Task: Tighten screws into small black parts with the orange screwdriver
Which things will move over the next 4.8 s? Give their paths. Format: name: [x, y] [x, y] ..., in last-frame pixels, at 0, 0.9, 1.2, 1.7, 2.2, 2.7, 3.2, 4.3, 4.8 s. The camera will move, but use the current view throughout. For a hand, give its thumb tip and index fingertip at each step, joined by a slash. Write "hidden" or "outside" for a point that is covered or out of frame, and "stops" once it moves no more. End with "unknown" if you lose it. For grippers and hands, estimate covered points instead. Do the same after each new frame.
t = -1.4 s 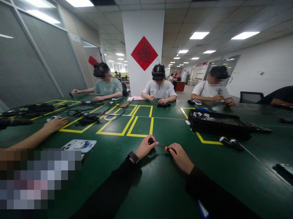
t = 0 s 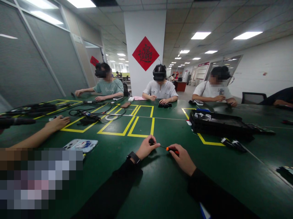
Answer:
left hand: [160, 144]/[156, 143] [155, 139]/[154, 139] [158, 144]/[154, 137] [158, 147]/[156, 141] [157, 146]/[156, 141] [160, 145]/[157, 143] [160, 146]/[157, 143] [159, 143]/[157, 144] [159, 143]/[158, 143]

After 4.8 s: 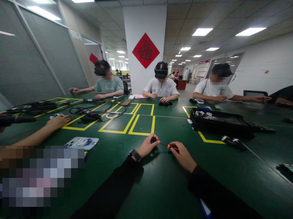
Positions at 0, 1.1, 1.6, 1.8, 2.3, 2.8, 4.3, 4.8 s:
right hand: [172, 148]/[170, 146] [174, 147]/[170, 147] [174, 148]/[171, 147] [173, 149]/[171, 147] [173, 149]/[171, 146] [173, 149]/[171, 146] [170, 148]/[168, 147] [183, 141]/[177, 137]

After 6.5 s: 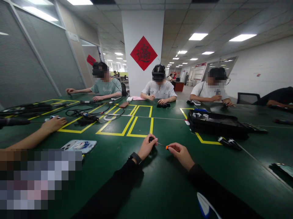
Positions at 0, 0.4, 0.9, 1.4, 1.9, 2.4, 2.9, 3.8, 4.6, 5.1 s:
left hand: [158, 139]/[157, 140] [156, 141]/[155, 142] [157, 142]/[156, 142] [157, 142]/[155, 142] [158, 144]/[156, 142] stops

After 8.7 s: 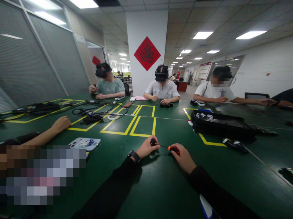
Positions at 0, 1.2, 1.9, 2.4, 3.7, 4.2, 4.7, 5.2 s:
right hand: [174, 151]/[171, 149] [174, 151]/[171, 148] [173, 151]/[172, 147] [175, 149]/[172, 146] [182, 150]/[177, 153] [174, 150]/[171, 148] stops

